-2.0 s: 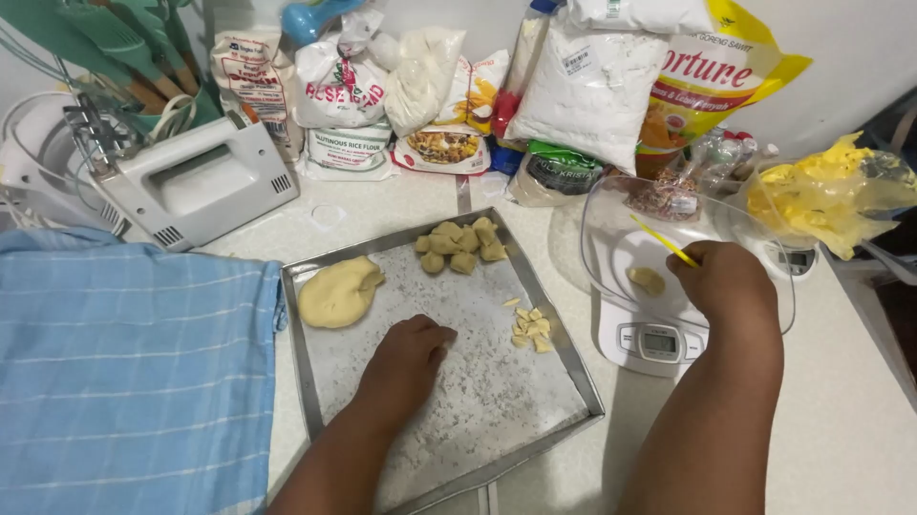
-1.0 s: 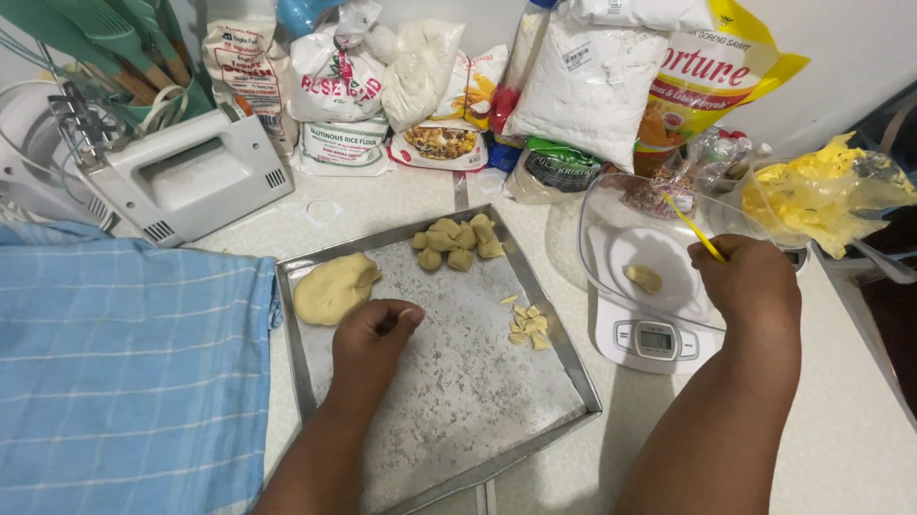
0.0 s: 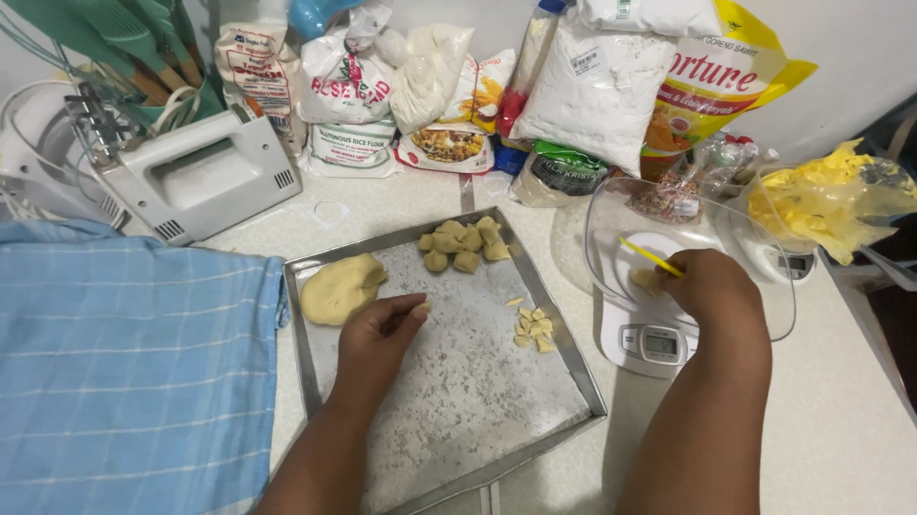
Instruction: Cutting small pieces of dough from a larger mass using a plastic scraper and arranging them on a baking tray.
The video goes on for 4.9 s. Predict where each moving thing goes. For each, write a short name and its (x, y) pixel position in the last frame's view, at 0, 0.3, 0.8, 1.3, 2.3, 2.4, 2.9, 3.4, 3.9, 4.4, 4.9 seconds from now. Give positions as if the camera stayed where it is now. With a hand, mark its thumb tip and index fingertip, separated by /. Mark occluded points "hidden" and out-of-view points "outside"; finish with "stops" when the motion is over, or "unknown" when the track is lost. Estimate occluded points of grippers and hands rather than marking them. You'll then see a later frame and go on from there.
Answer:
yellow plastic scraper: (656, 259) (659, 240) (465, 298) (456, 294) (677, 251) (671, 253) (727, 226) (726, 226) (724, 226) (684, 251) (637, 258)
small dough piece: (646, 280) (654, 259) (447, 302) (429, 317) (658, 279) (636, 280) (636, 280) (636, 280) (636, 280) (636, 280) (629, 277)
left hand: (424, 313)/(425, 297) (432, 318)/(429, 292) (434, 323)/(436, 312) (435, 324)/(411, 310) (430, 322)/(416, 290) (431, 322)/(417, 291) (430, 321)/(420, 296) stops
right hand: (661, 278)/(665, 279) (643, 252)/(672, 262) (457, 311)/(456, 293) (443, 323)/(448, 302) (673, 276)/(671, 268) (665, 270)/(671, 268) (720, 238)/(720, 245) (721, 239)/(719, 248) (717, 239)/(716, 247) (679, 263)/(684, 268) (637, 292)/(651, 278)

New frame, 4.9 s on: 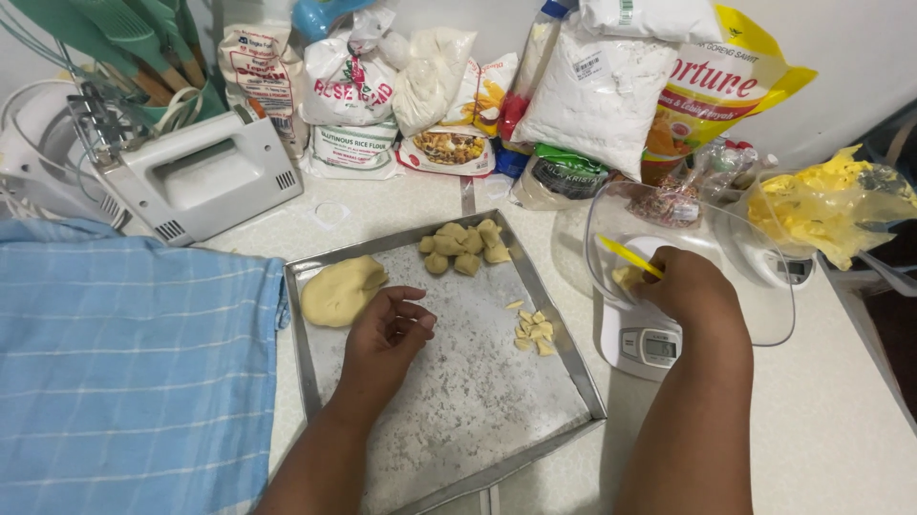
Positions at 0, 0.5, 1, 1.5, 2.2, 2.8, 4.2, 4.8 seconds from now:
yellow plastic scraper: (636, 259) (545, 286) (433, 341) (436, 353) (514, 316) (506, 297) (466, 280) (454, 393)
small dough piece: (628, 278) (510, 284) (418, 319) (416, 328) (419, 311) (417, 318) hidden hidden
left hand: (430, 321)/(423, 298) (449, 336)/(446, 296) (425, 329)/(436, 314) (432, 340)/(437, 325) (404, 308)/(427, 303) (417, 315)/(425, 306) (387, 299)/(394, 293) (375, 301)/(379, 290)
right hand: (636, 292)/(650, 279) (557, 308)/(534, 268) (458, 344)/(431, 308) (468, 348)/(441, 323) (536, 331)/(525, 318) (523, 314)/(511, 292) (457, 320)/(464, 285) (516, 350)/(505, 305)

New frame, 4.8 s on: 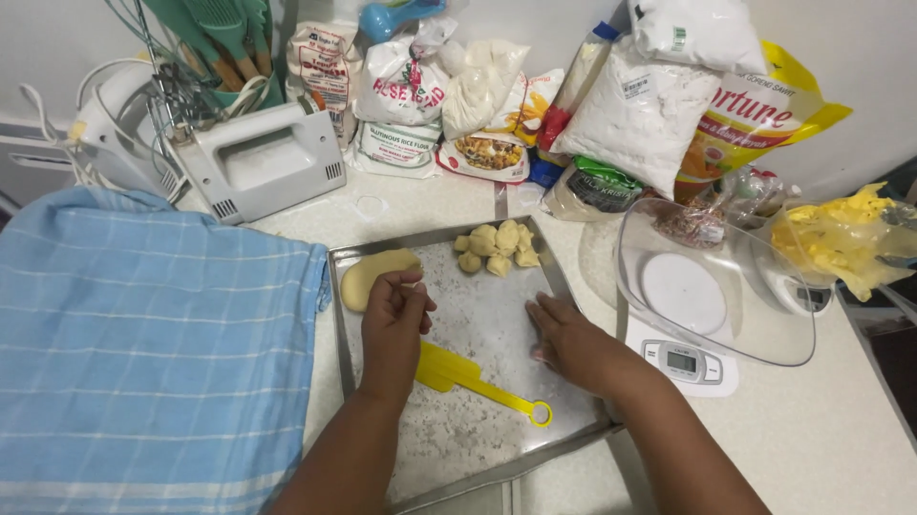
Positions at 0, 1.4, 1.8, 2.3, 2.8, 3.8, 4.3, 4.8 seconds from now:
clump of dough scraps: hidden (540, 339) (512, 327) (481, 338) (484, 327) (490, 332) (475, 332) (483, 333)
left hand: (417, 291)/(422, 281) (427, 295)/(427, 286) (475, 325)/(486, 309) (483, 345)/(481, 328) (474, 330)/(482, 316) (479, 327)/(490, 317) (468, 324)/(475, 324) (491, 341)/(487, 325)
right hand: (543, 351)/(534, 307) (538, 344)/(531, 337) (509, 355)/(501, 310) (490, 333)/(479, 320) (494, 330)/(490, 311) (505, 323)/(496, 311) (473, 352)/(472, 316) (501, 333)/(490, 323)

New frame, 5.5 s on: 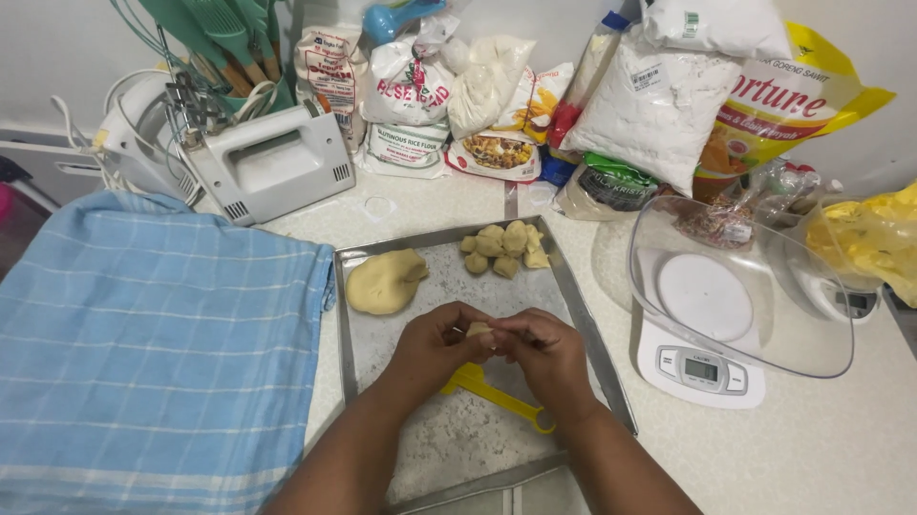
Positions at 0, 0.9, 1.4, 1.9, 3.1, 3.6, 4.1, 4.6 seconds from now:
left hand: (500, 337)/(494, 322) (474, 315)/(476, 310) (482, 331)/(489, 315) (488, 333)/(488, 324) (482, 329)/(480, 322) (491, 329)/(484, 315) (488, 325)/(484, 317) (486, 326)/(479, 307)
right hand: (498, 335)/(495, 325) (496, 334)/(498, 300) (519, 317)/(515, 305) (497, 335)/(492, 314) (491, 348)/(487, 316) (490, 340)/(490, 305) (490, 339)/(482, 308) (488, 339)/(482, 312)

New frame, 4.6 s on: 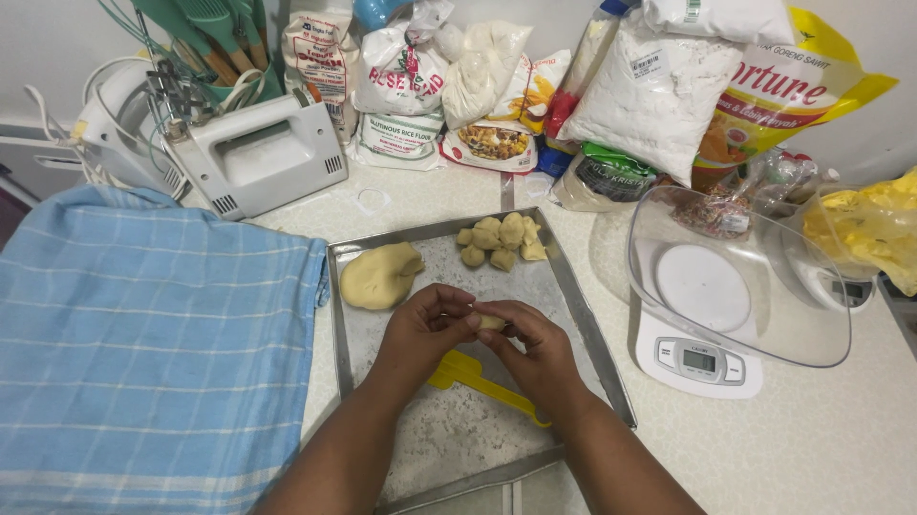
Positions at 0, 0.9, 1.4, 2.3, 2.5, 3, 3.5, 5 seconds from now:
clump of dough scraps: (490, 322) (490, 323) (490, 323) (492, 316) (490, 322) (490, 322) (602, 268) (701, 289)
left hand: (482, 320)/(474, 300) (482, 320)/(474, 303) (484, 320)/(474, 305) (478, 324)/(480, 306) (480, 322)/(477, 318) (479, 322)/(473, 319) (458, 307)/(464, 296) (454, 309)/(463, 301)
right hand: (484, 333)/(478, 305) (480, 332)/(475, 305) (481, 332)/(477, 306) (495, 325)/(498, 292) (491, 330)/(487, 313) (487, 328)/(491, 316) (595, 290)/(610, 256) (761, 262)/(767, 252)

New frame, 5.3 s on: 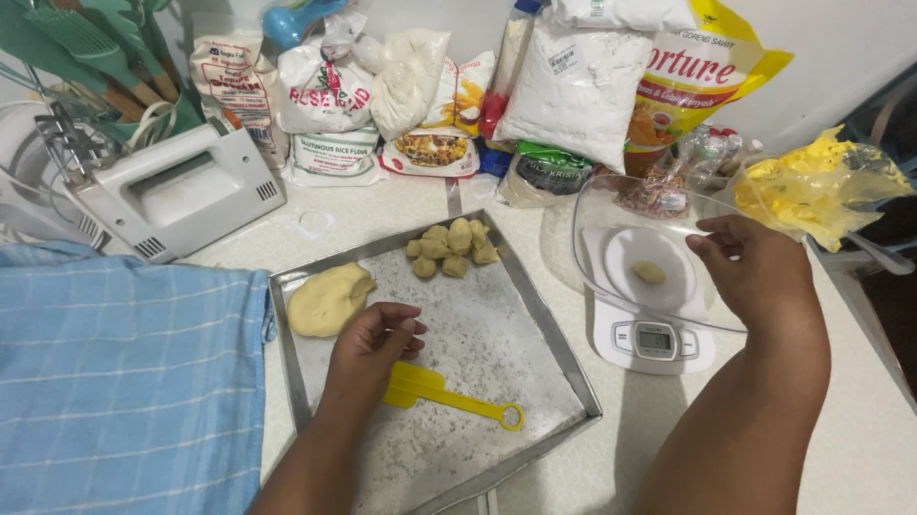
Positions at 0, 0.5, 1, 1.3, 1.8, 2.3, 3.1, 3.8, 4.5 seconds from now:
yellow plastic scraper: (447, 398) (447, 398) (447, 398) (447, 398) (447, 398) (437, 395) (463, 351) (451, 360) (424, 338)
clump of dough scraps: (648, 272) (648, 272) (643, 272) (652, 251) (414, 325) (385, 310) (415, 346) stops
left hand: (408, 326)/(417, 316) (406, 323)/(415, 315) (411, 324)/(416, 317) (414, 324)/(419, 315) (428, 327)/(432, 301) (394, 313)/(390, 293) (423, 351)/(417, 346) stops
right hand: (695, 241)/(702, 229) (690, 238)/(693, 238) (648, 282)/(656, 271) (650, 249)/(663, 252) (431, 346)/(420, 306) (472, 410)/(468, 402) (486, 380)/(490, 377) (500, 418)/(487, 393) (460, 380)/(453, 366)

